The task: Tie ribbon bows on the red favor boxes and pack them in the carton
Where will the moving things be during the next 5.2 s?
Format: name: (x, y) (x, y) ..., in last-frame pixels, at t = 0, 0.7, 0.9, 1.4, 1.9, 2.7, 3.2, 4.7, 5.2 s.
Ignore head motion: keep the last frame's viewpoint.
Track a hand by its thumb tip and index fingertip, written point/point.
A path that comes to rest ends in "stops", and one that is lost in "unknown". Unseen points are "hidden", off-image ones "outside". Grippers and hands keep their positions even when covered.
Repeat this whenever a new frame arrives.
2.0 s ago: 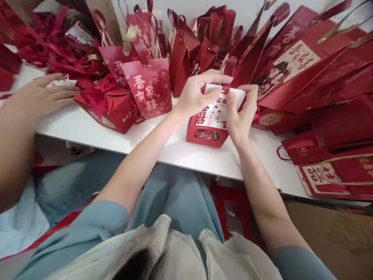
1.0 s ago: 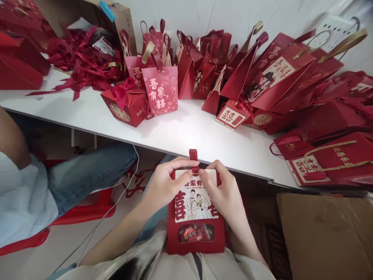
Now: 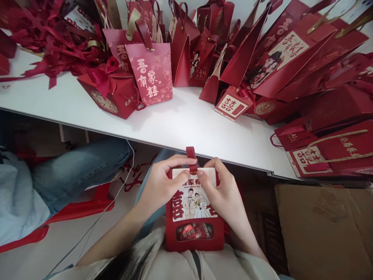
red favor box with white couple card and window: (195, 208) (194, 185) (226, 156) (282, 156) (276, 148) outside hidden hidden hidden
left hand: (187, 171)/(198, 162) (189, 154)/(202, 142) (203, 157)/(196, 101) (240, 173)/(234, 125) (268, 140)/(244, 131) (235, 155)/(252, 152) (236, 153)/(253, 152) (239, 166)/(253, 155) (154, 72)/(143, 39)
right hand: (199, 171)/(206, 178) (212, 169)/(208, 155) (256, 151)/(251, 146) (316, 168)/(303, 154) (329, 140)/(301, 145) unknown

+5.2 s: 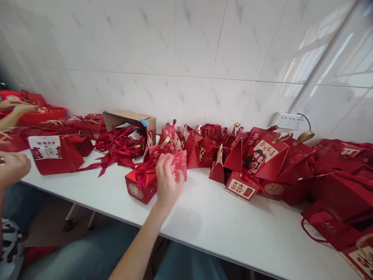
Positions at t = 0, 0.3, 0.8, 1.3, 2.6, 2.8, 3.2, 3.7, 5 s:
pink floral favor box with dark red loop: (177, 166) (184, 170) (225, 219) (225, 220) (225, 219) (225, 219) (225, 218) (224, 220) (261, 225)
left hand: (180, 172)/(176, 158) (178, 164)/(181, 160) (219, 202)/(223, 201) (228, 195)/(225, 196) (227, 195)/(237, 189) (227, 195)/(237, 188) (226, 194)/(238, 189) (226, 195)/(236, 191) (246, 249)/(233, 206)

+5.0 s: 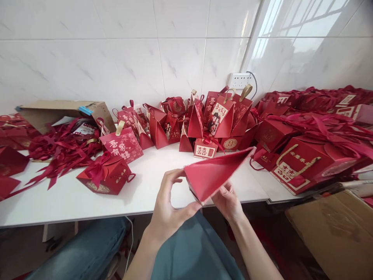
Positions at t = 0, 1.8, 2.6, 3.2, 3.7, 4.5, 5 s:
pink floral favor box with dark red loop: (214, 176) (247, 184) (228, 67) (197, 92) (195, 101) stops
square red favor box with ribbon: (105, 175) (105, 175) (105, 175) (105, 175) (105, 175) (105, 175) (104, 184)
left hand: (198, 199)/(187, 170) (234, 207)/(227, 181) (184, 163)/(191, 161) (182, 164)/(189, 163) (183, 164)/(189, 164) (148, 176)/(153, 169) (113, 180)/(66, 178)

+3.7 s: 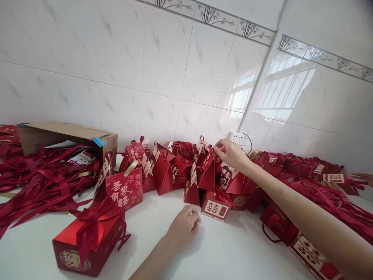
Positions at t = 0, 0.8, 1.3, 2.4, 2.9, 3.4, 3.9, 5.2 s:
square red favor box with ribbon: (89, 241) (89, 241) (92, 250) (212, 257) (212, 262) (212, 260) outside (213, 276)
left hand: (193, 222)/(200, 224) (168, 248)/(179, 238) (106, 244)/(42, 233) (187, 265)/outside (194, 256)/(185, 278) (123, 269)/outside (166, 199)/(156, 218) (201, 239)/(204, 249)
right hand: (214, 148)/(215, 151) (220, 250)/(216, 248) (218, 253)/(215, 249) (222, 209)/(216, 223) (209, 209)/(209, 218) (265, 218)/(267, 227) (282, 181)/(280, 192) (213, 246)/(215, 256)

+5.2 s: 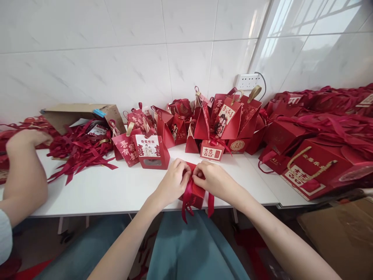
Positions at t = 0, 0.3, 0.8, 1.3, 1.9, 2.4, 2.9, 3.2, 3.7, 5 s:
square red favor box with ribbon: (193, 189) (202, 192) (205, 193) (207, 192) (202, 193) (198, 191) (195, 192) (193, 194) (195, 196) (196, 197)
left hand: (187, 171)/(189, 176) (190, 175)/(194, 178) (194, 179)/(198, 183) (199, 182)/(201, 184) (183, 162)/(177, 162) (166, 161)/(158, 158) (155, 137)/(145, 130) (157, 122)/(143, 110) (186, 123)/(188, 129) (195, 124)/(197, 127)
right hand: (197, 175)/(198, 180) (202, 178)/(202, 182) (208, 183)/(207, 184) (209, 178)/(209, 183) (206, 180)/(208, 183) (204, 178)/(208, 182) (225, 144)/(223, 150) (215, 129)/(215, 135) (213, 118)/(210, 126) (207, 120)/(215, 122)

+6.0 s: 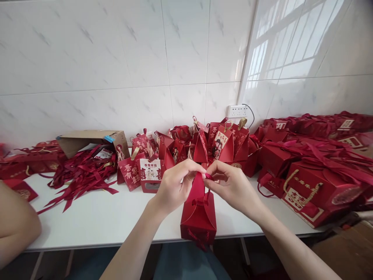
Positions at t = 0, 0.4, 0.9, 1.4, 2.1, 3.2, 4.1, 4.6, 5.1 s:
square red favor box with ribbon: (198, 219) (199, 218) (200, 218) (199, 216) (200, 214) (204, 223) (206, 227) (202, 225) (204, 227)
left hand: (200, 173)/(207, 177) (198, 176)/(209, 180) (195, 171)/(201, 171) (178, 172)/(177, 174) (175, 197)/(176, 187) (184, 213)/(174, 224) (184, 213)/(174, 230) (181, 218)/(181, 220) (188, 209)/(189, 208)
right hand: (201, 179)/(206, 182) (207, 176)/(206, 174) (208, 159)/(214, 153) (239, 166)/(253, 161) (258, 212)/(252, 214) (221, 213)/(231, 220) (217, 212)/(215, 218) (197, 202)/(198, 206) (200, 203)/(192, 204)

